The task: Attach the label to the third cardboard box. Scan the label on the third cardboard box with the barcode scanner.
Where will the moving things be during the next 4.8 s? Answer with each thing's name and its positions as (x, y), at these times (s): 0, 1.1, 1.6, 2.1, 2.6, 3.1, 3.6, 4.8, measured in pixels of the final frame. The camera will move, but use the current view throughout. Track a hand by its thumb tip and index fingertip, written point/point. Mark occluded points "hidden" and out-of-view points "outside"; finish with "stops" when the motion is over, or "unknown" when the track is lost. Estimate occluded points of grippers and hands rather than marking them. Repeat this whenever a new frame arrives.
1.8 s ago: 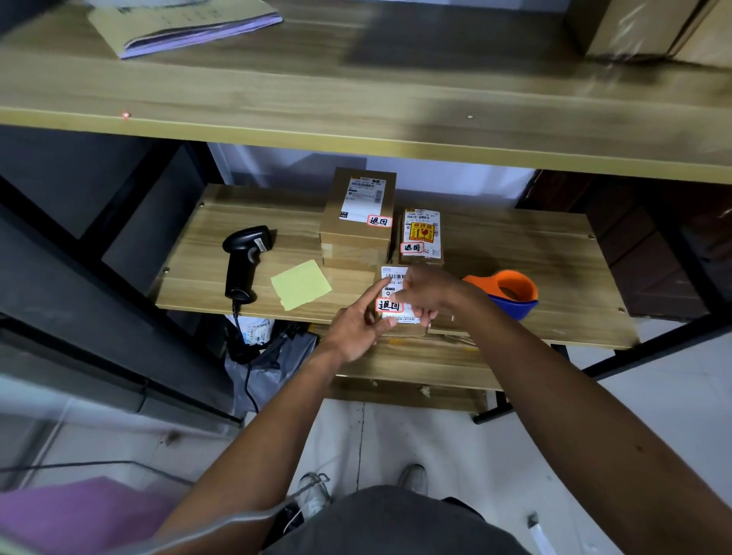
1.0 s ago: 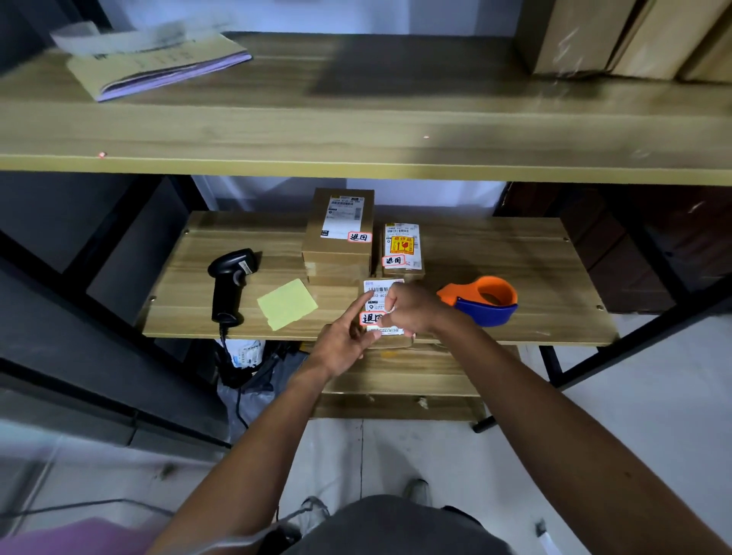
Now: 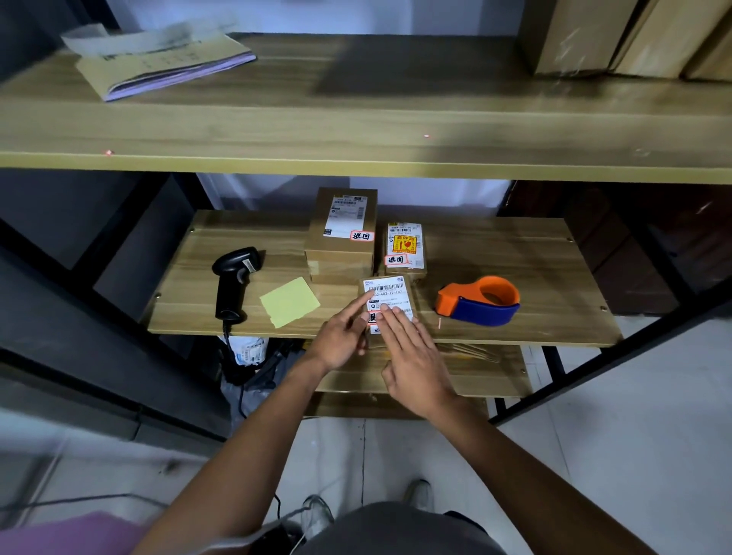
black barcode scanner: (233, 281) (233, 281) (233, 281) (230, 281) (234, 285) (259, 275) (335, 271) (331, 332)
left hand: (368, 313)/(374, 288) (340, 302)/(341, 302) (239, 299)/(236, 296) (234, 301)/(214, 299) (241, 310)/(233, 305) (271, 301)/(251, 295) (331, 288)/(331, 264) (351, 338)/(348, 343)
right hand: (390, 369)/(385, 317) (396, 325)/(403, 301) (316, 305)/(319, 300) (276, 306)/(278, 307) (279, 311)/(280, 311) (286, 307)/(284, 295) (322, 280)/(323, 293) (399, 302)/(402, 314)

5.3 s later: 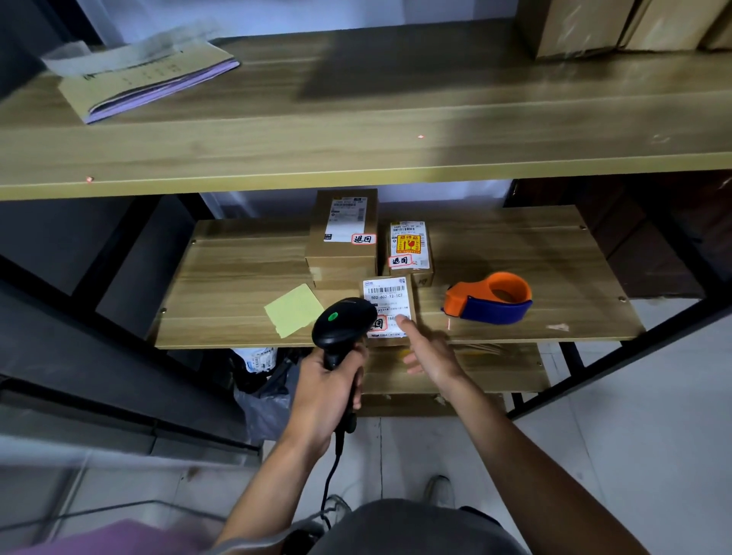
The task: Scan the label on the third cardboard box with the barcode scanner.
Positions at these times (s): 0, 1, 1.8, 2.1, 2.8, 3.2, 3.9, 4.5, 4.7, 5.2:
black barcode scanner: (339, 347) (349, 359) (345, 346) (332, 346) (257, 290) (238, 282) (237, 291) stops
left hand: (363, 353)/(362, 365) (369, 364)/(365, 396) (368, 353)/(361, 374) (354, 353)/(348, 359) (264, 293)/(254, 296) (239, 280)/(232, 290) (235, 289)/(234, 303) (232, 293)/(226, 309) (215, 289)/(210, 296) (383, 310)/(364, 312)
right hand: (402, 313)/(404, 325) (401, 329)/(400, 352) (400, 329)/(400, 351) (402, 328)/(402, 347) (400, 330)/(398, 341) (397, 331)/(396, 335) (395, 329)/(395, 335) (397, 317)/(393, 337) (398, 312)/(398, 332) (449, 304)/(460, 319)

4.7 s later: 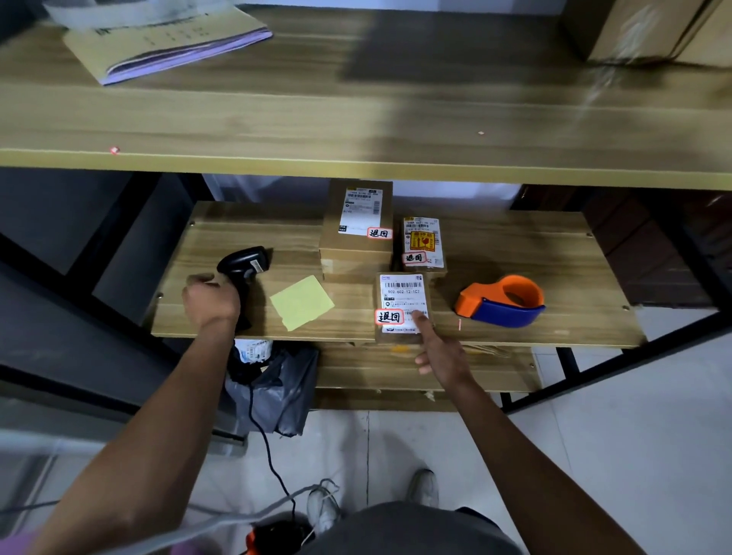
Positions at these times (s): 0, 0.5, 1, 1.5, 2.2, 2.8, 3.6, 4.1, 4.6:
small cardboard box with white barcode label: (403, 306) (405, 303) (408, 302) (412, 303) (409, 308) (380, 307) (382, 304) (402, 299) (434, 292)
orange and blue tape dispenser: (501, 301) (501, 301) (502, 303) (529, 307) (550, 307) stops
small cardboard box with yellow sticker: (422, 246) (422, 246) (422, 246) (422, 246) (422, 246) (422, 245) (452, 288) (456, 288) (478, 288)
left hand: (220, 277)/(213, 283) (403, 308)/(378, 309) (412, 315)/(382, 307) (416, 314)/(387, 309) (403, 323)/(399, 323) (377, 318)/(372, 322) (380, 314)/(371, 321) (401, 305)/(390, 314) (440, 299)/(422, 306)
right hand: (419, 312)/(411, 331) (467, 305)/(476, 321) (500, 318)/(513, 311) (511, 313)/(541, 335) (474, 273)/(499, 274) (409, 284)/(408, 254) (443, 323)/(454, 297) (445, 324)/(478, 296) (460, 329)/(492, 300)

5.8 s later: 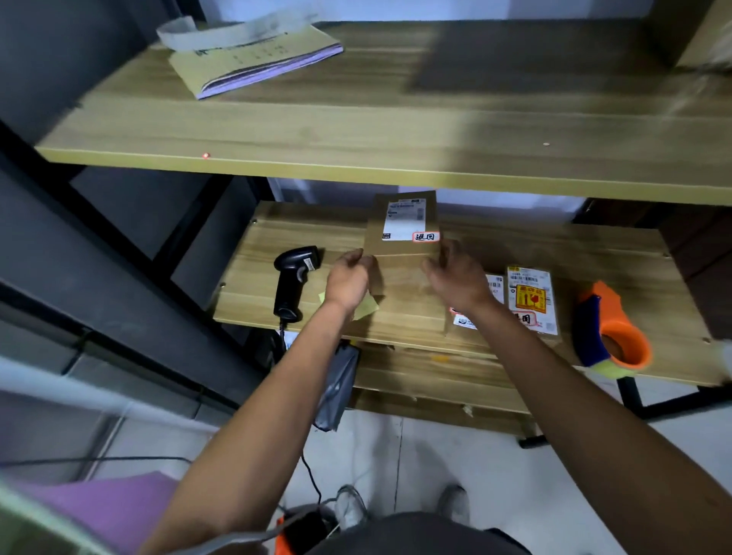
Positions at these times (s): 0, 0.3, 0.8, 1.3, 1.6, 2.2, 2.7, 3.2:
large cardboard box: (404, 243) (402, 279) (410, 281) (411, 279) (411, 279) (411, 280) (412, 285) (406, 287)
yellow sticker backing sheet: (357, 304) (357, 304) (357, 304) (351, 297) (345, 301) (337, 297) stops
left hand: (370, 259)/(372, 256) (364, 289)/(362, 295) (386, 301)/(374, 288) (356, 329)/(353, 307) (364, 332)/(355, 311) (346, 308)/(334, 285) (390, 302)/(381, 293) (386, 301)/(380, 296)
right hand: (425, 260)/(431, 251) (430, 305)/(441, 284) (459, 328)/(473, 301) (463, 337)/(475, 307) (456, 326)/(462, 294) (429, 329)/(417, 303) (526, 310)/(558, 297) (520, 315)/(541, 312)

